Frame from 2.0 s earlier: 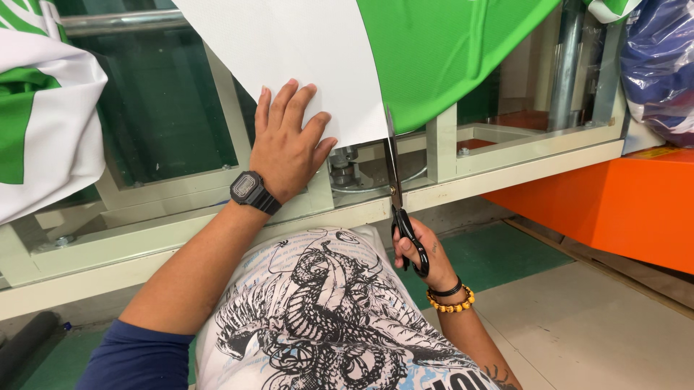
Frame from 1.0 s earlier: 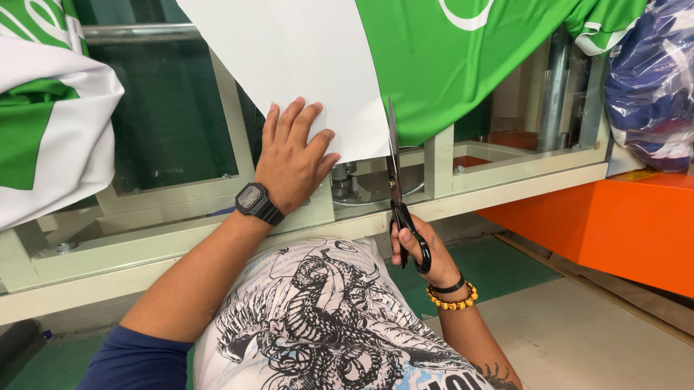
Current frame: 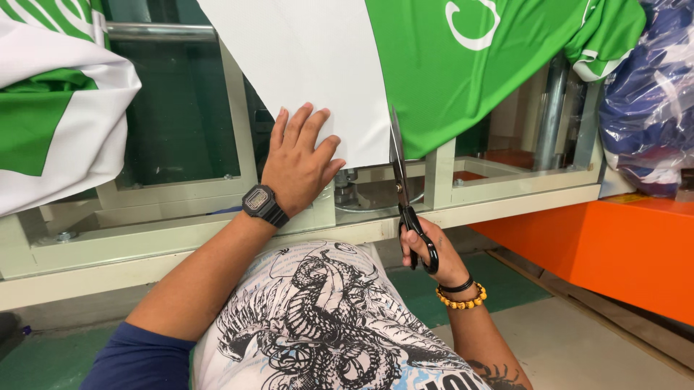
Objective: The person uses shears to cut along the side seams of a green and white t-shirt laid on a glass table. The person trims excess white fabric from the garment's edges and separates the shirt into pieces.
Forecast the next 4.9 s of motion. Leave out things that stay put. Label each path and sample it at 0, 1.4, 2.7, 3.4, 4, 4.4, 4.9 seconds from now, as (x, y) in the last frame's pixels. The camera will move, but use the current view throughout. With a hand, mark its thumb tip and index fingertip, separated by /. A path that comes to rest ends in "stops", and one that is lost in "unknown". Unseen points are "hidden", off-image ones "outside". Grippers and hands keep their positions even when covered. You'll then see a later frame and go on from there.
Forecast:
black-handled shears: (403, 199) (402, 154) (404, 121) (404, 103) (398, 90) (397, 91) (395, 77)
wide white fabric offcut: (317, 60) (309, 40) (305, 29) (304, 32) (305, 32) (304, 30) (295, 14)
left hand: (341, 162)/(334, 142) (340, 160)/(333, 139) (329, 123)/(286, 48) stops
right hand: (407, 231)/(405, 241) (415, 185)/(404, 198) (419, 147)/(408, 166) (421, 129)/(409, 150) (418, 115)/(406, 139) (410, 117)/(409, 140) (412, 101)/(404, 127)

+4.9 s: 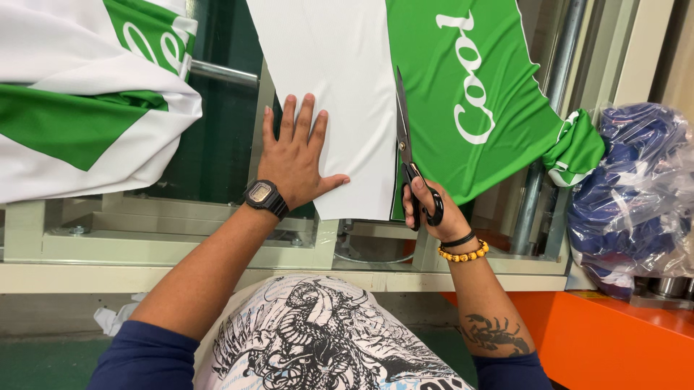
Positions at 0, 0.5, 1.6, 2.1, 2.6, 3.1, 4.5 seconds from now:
black-handled shears: (407, 156) (406, 146) (400, 122) (403, 97) (403, 98) (403, 77) (399, 47)
wide white fabric offcut: (336, 92) (337, 90) (334, 86) (335, 82) (333, 82) (333, 80) (331, 75)
right hand: (418, 178)/(406, 197) (416, 168)/(407, 188) (407, 142)/(403, 166) (416, 115)/(403, 144) (410, 113)/(404, 141) (412, 87)/(401, 121) (405, 51)/(397, 91)

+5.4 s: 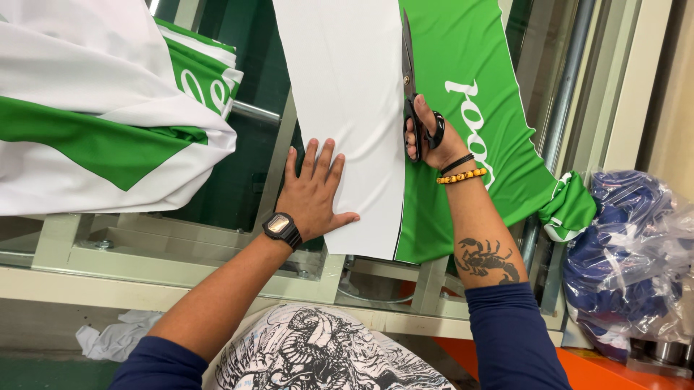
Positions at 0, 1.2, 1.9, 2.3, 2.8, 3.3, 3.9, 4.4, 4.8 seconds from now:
black-handled shears: (411, 90) (409, 67) (408, 58) (410, 58) (418, 48) (417, 49) (415, 48) (412, 34) (411, 29)
right hand: (416, 89)/(407, 124) (411, 63)/(407, 101) (411, 53)/(406, 91) (410, 56)/(411, 91) (422, 44)/(419, 82) (420, 45)/(419, 83) (417, 46)/(418, 81) (416, 25)/(412, 68) (414, 18)/(412, 62)

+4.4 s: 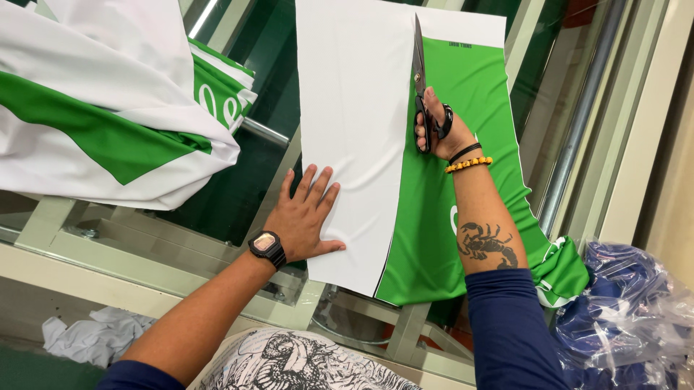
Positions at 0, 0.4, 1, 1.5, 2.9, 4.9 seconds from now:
black-handled shears: (420, 87) (419, 82) (418, 69) (456, 85) (401, 268) outside
green fabric panel printed "Cool": (453, 186) (453, 186) (453, 186) (453, 186) (453, 186) (507, 126)
left hand: (343, 246)/(334, 184) (344, 244)/(334, 183) (344, 244)/(334, 182) (345, 241)/(336, 179) (102, 317)/(76, 341) unknown
right hand: (424, 80)/(417, 116) (422, 73)/(417, 111) (419, 57)/(413, 98) (420, 118)/(429, 128) (396, 298)/(421, 288) outside

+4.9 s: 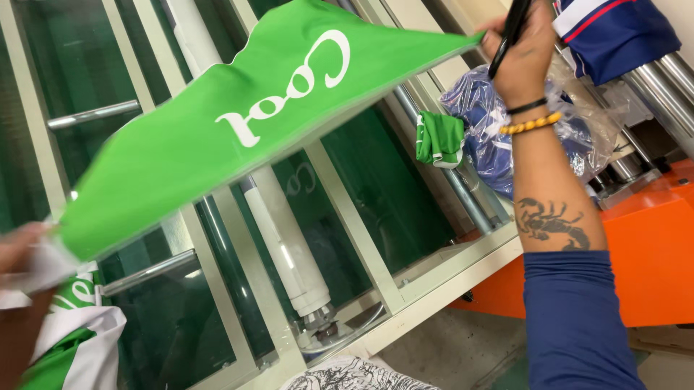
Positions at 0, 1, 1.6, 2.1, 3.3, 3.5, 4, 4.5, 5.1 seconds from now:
black-handled shears: (514, 24) (332, 181) (336, 254) (407, 322) (363, 343) (360, 344) (338, 337) (321, 332) (321, 330)
green fabric panel printed "Cool": (271, 103) (298, 170) (290, 184) (298, 184) (293, 192) (290, 198) (284, 206) (279, 204) (273, 206)
right hand: (480, 30)/(500, 10) (334, 203)/(344, 182) (340, 304)/(339, 277) (397, 381)/(401, 348) (385, 380)/(389, 373) (382, 382)/(386, 373) (359, 369)/(368, 364) (339, 361)/(351, 358) (339, 360)/(353, 356)

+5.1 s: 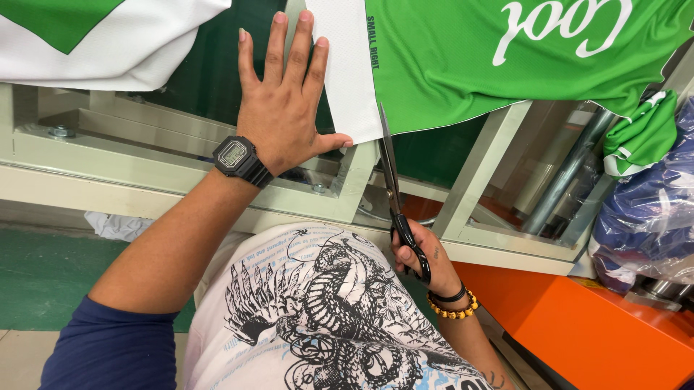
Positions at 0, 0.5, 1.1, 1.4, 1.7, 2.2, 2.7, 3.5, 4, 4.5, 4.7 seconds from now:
black-handled shears: (395, 205) (394, 202) (395, 183) (394, 183) (394, 184) (394, 164) (394, 163) (390, 156) (390, 141) stops
green fabric panel printed "Cool": (526, 43) (535, 25) (537, 39) (529, 45) stops
right hand: (403, 252)/(398, 246) (404, 247)/(396, 245) (404, 224)/(393, 226) (399, 224)/(395, 228) (396, 225)/(398, 232) (407, 207)/(393, 210) (403, 205)/(391, 209) (399, 197)/(388, 205) (400, 181)/(388, 190) (396, 180)/(387, 191) (395, 180)/(389, 194)

